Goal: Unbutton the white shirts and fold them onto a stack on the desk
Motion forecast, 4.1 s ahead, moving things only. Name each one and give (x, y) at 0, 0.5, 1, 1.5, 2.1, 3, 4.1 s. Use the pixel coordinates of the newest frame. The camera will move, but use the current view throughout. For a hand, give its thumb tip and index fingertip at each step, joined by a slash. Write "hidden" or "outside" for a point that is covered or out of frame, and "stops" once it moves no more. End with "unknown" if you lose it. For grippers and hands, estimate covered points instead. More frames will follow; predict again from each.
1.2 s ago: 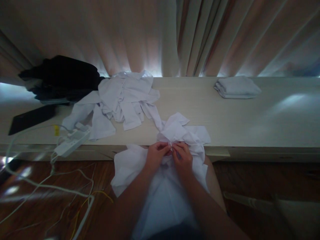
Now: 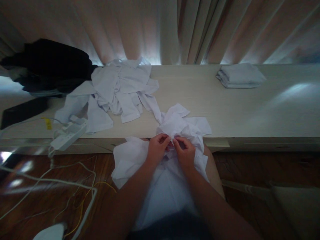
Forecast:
white button-up shirt: (168, 162) (169, 163) (170, 162) (169, 163) (170, 163) (172, 163) (172, 156)
left hand: (171, 137)/(171, 140) (171, 139)/(171, 142) (172, 140)/(172, 144) (172, 142)/(172, 144) (171, 142)/(171, 145) (174, 141)/(174, 148) (171, 138)/(169, 139)

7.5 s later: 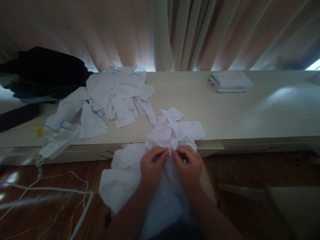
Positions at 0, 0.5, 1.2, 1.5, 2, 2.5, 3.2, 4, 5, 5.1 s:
white button-up shirt: (169, 168) (167, 169) (167, 168) (169, 168) (171, 169) (170, 168) (168, 169) (167, 170) (177, 168) (178, 168)
left hand: (168, 152)/(169, 150) (168, 152)/(169, 151) (167, 151)/(170, 150) (169, 152)/(172, 149) (170, 154)/(173, 151) (168, 153)/(172, 152) (172, 156)/(172, 153) (168, 151)/(167, 147) (174, 167)/(174, 167) (173, 166)/(173, 167)
right hand: (174, 152)/(173, 152) (175, 155)/(173, 155) (174, 155)/(171, 153) (174, 154)/(172, 152) (174, 154)/(171, 150) (171, 154)/(172, 152) (172, 153)/(175, 152) (174, 152)/(175, 158) (189, 138)/(187, 143) (190, 145)/(188, 145)

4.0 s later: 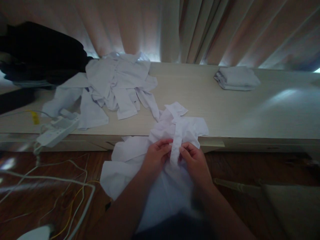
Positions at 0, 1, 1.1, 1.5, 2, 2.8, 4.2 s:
white button-up shirt: (171, 165) (183, 163) (183, 164) (183, 164) (180, 168) (183, 165) (186, 161)
left hand: (173, 146)/(172, 142) (179, 162)/(178, 162) (179, 161)/(178, 162) (178, 159)/(178, 161) (171, 162)/(170, 164) (177, 166)/(176, 160) (143, 152)/(146, 149)
right hand: (179, 147)/(180, 154) (198, 134)/(195, 139) (198, 141)/(195, 141) (191, 175)/(192, 166) (205, 165)/(198, 170) (232, 167)/(228, 170) (244, 149)/(229, 143)

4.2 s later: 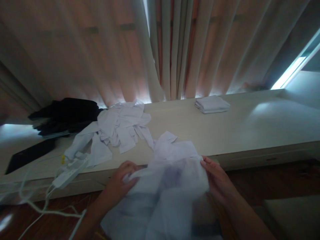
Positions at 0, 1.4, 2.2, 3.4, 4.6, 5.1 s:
white button-up shirt: (167, 179) (162, 184) (160, 182) stops
left hand: (137, 176)/(140, 174) (161, 190)/(162, 190) (161, 188)/(161, 192) (161, 188)/(163, 191) stops
right hand: (200, 162)/(195, 160) (166, 201)/(163, 200) (165, 191)/(162, 189) (163, 191)/(162, 190) (164, 189)/(166, 190) (164, 189)/(166, 190)

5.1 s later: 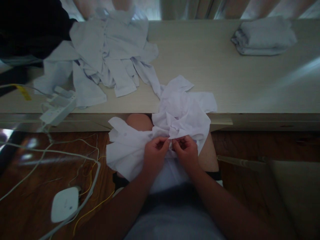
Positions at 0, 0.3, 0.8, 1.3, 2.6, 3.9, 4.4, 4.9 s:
white button-up shirt: (166, 133) (167, 133) (167, 133) (167, 132) (166, 131) (172, 137) (179, 135) (176, 137)
left hand: (170, 140)/(172, 141) (170, 140)/(172, 142) (168, 140)/(171, 141) (166, 141)/(170, 141) (167, 138)/(169, 139) (153, 143)/(153, 137) (128, 128)/(133, 129) (154, 146)/(154, 153)
right hand: (172, 141)/(174, 142) (172, 140)/(175, 141) (170, 140)/(172, 141) (168, 142)/(171, 140) (171, 139)/(172, 144) (201, 143)/(203, 150) (214, 149)/(210, 149) (197, 158)/(191, 146)

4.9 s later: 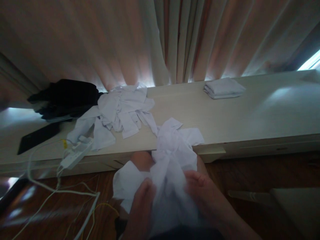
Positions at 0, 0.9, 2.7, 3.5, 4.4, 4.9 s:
left hand: (151, 180)/(152, 188) (158, 194)/(158, 201) (163, 195)/(160, 203) (163, 197)/(161, 203) (160, 194)/(164, 200) (160, 198)/(162, 203)
right hand: (182, 187)/(179, 177) (167, 194)/(168, 196) (171, 199)/(171, 207) (169, 197)/(167, 203) (166, 196)/(164, 197) (165, 198)/(164, 197)

